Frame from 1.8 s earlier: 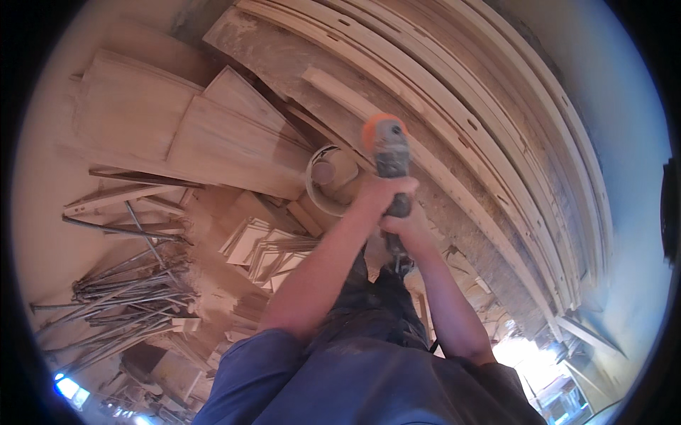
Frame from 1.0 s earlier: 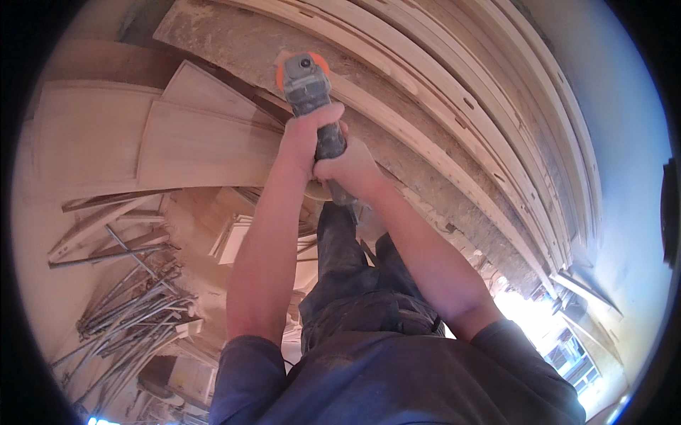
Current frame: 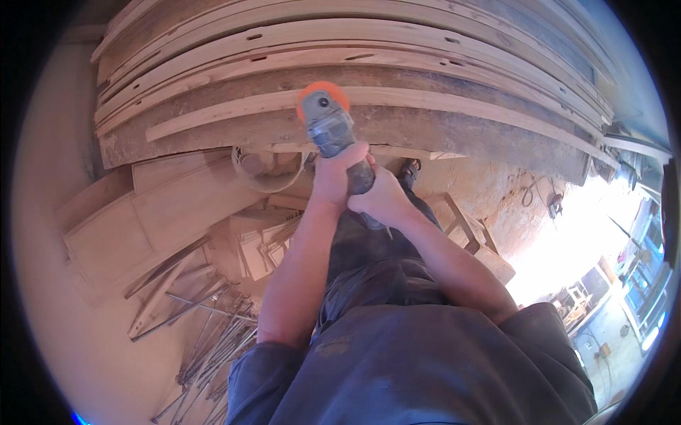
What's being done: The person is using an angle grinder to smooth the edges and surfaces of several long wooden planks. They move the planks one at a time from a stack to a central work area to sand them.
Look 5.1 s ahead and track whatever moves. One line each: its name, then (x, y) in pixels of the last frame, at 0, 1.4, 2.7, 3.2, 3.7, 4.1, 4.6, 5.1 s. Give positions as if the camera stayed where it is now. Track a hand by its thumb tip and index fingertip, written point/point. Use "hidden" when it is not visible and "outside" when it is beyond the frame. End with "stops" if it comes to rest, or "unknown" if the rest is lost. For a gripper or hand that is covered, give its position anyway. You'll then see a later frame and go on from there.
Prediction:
grey angle grinder with orange disc: (339, 143) (334, 147) (262, 137) (167, 138) (167, 146) (237, 139) (435, 139) (445, 140)
left hand: (360, 145)/(364, 151) (360, 160)/(360, 159) (275, 145)/(278, 144) (170, 131)/(179, 134) (169, 136)/(177, 137) (250, 137)/(258, 139) (457, 150)/(456, 155) (466, 154)/(463, 154)
right hand: (351, 202)/(358, 169) (348, 210)/(351, 186) (276, 199)/(287, 175) (185, 175)/(196, 158) (182, 180)/(192, 162) (255, 189)/(265, 167) (440, 197)/(440, 179) (451, 199)/(450, 179)

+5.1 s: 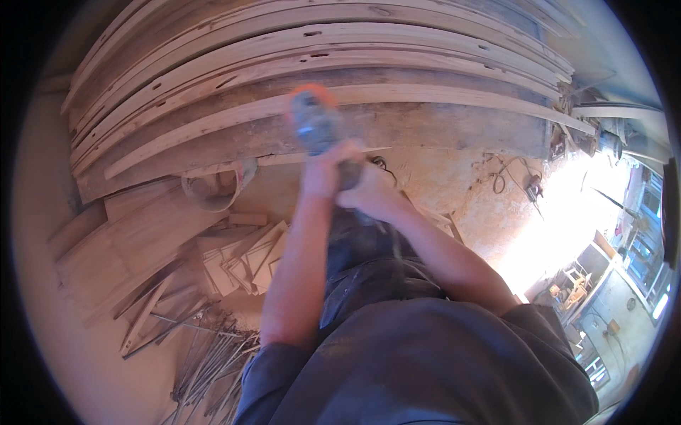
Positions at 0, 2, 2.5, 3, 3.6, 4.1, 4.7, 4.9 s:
grey angle grinder with orange disc: (323, 138) (422, 135) (492, 137) (555, 147) (530, 136) (463, 123) (503, 129) (522, 134)
left hand: (346, 147)/(348, 148) (448, 136)/(447, 141) (513, 143)/(511, 145) (567, 156)/(562, 155) (544, 144)/(538, 143) (478, 125)/(478, 127) (521, 133)/(518, 135) (540, 142)/(535, 143)
right hand: (338, 198)/(345, 177) (449, 187)/(435, 158) (509, 186)/(496, 159) (556, 184)/(550, 174) (541, 178)/(532, 161) (487, 169)/(470, 149) (519, 174)/(508, 156) (535, 179)/(524, 161)

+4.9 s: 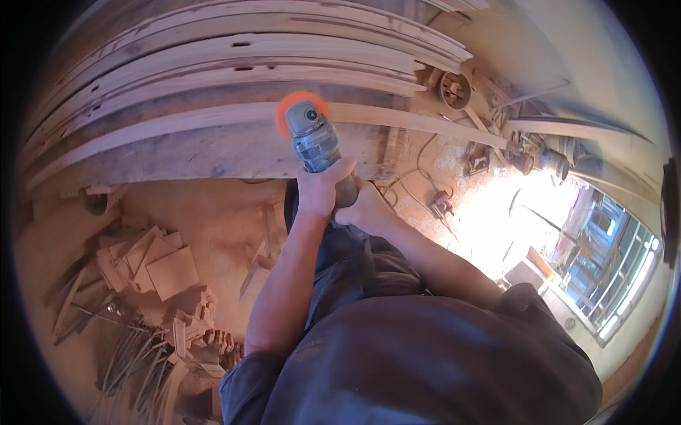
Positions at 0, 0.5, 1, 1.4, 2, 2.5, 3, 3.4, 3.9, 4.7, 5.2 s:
grey angle grinder with orange disc: (319, 152) (400, 160) (477, 171) (484, 170) (493, 171) (482, 174) (487, 171) (430, 157) (353, 157) (509, 181) (482, 160)
left hand: (348, 162)/(344, 162) (425, 173)/(421, 172) (490, 187)/(484, 186) (497, 183)/(492, 181) (499, 188)/(493, 184) (493, 191)/(486, 188) (498, 187)/(491, 185) (449, 172)/(442, 171) (371, 162)/(372, 165) (518, 196)/(509, 194) (495, 175)/(486, 173)
right hand: (335, 216)/(334, 187) (400, 216)/(398, 187) (468, 212)/(465, 196) (479, 207)/(475, 190) (484, 205)/(475, 192) (475, 212)/(469, 196) (475, 209)/(472, 196) (428, 210)/(426, 187) (376, 212)/(371, 177) (492, 210)/(489, 202) (471, 200)/(468, 191)

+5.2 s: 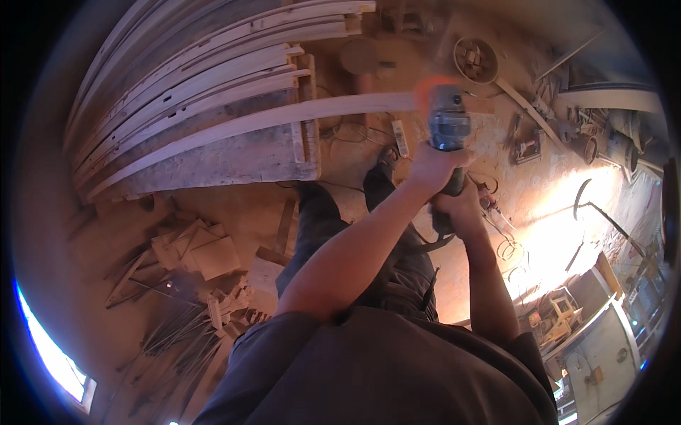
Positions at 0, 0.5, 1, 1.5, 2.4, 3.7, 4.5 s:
grey angle grinder with orange disc: (448, 136) (227, 160) (206, 168) (316, 150) (107, 194) (112, 257) (97, 197)
long wooden plank: (170, 149) (170, 149) (170, 149) (170, 149) (170, 149) (204, 112) (257, 116)
left hand: (468, 156)/(460, 155) (238, 164)/(244, 164) (215, 168)/(219, 172) (331, 164)/(336, 159) (104, 190)/(109, 189) (106, 251)/(110, 250) (94, 195)/(98, 195)
right hand: (433, 195)/(438, 182) (241, 212)/(253, 184) (223, 215)/(233, 190) (305, 207)/(311, 194) (115, 211)/(118, 197) (180, 145)/(175, 129) (98, 205)/(103, 198)

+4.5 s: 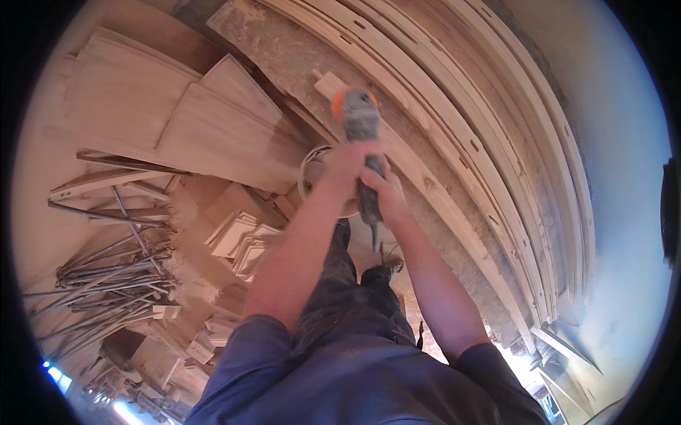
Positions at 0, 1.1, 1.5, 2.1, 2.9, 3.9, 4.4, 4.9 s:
grey angle grinder with orange disc: (364, 146) (387, 182) (433, 247) (442, 251) (464, 290) (444, 242) (338, 117) (333, 113)
left hand: (382, 147)/(381, 156) (403, 188)/(401, 192) (446, 255)/(443, 261) (454, 263)/(450, 267) (466, 304)/(460, 295) (452, 260)/(445, 256) (355, 113)/(354, 125) (349, 103)/(349, 112)
right hand: (364, 171)/(364, 161) (381, 218)/(381, 204) (421, 276)/(418, 269) (426, 279)/(423, 269) (451, 315)/(445, 310) (424, 274)/(419, 270) (334, 142)/(337, 142) (330, 138)/(333, 138)

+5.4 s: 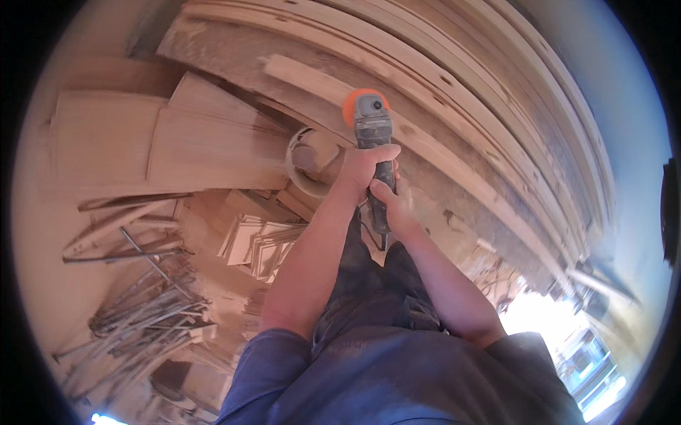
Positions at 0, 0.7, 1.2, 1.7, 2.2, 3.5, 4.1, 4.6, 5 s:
grey angle grinder with orange disc: (376, 149) (504, 249) (476, 214) (510, 248) (530, 270) (549, 289) (533, 273) (535, 281) (524, 283)
long wooden plank: (484, 193) (484, 193) (484, 193) (484, 193) (484, 193) (484, 193) (484, 193) (484, 203) (491, 211)
left hand: (393, 147)/(391, 155) (513, 259)/(507, 260) (485, 218)/(481, 215) (516, 253)/(513, 256) (536, 277)/(532, 277) (551, 296)/(548, 294) (539, 280)/(537, 280) (540, 287)/(536, 286) (529, 281)/(525, 278)
right hand: (371, 180)/(370, 176) (493, 272)/(485, 267) (471, 244)/(464, 233) (505, 276)/(500, 265) (524, 291)/(518, 285) (542, 305)/(538, 304) (527, 295)/(522, 287) (552, 282)/(563, 273) (547, 269)/(553, 256)

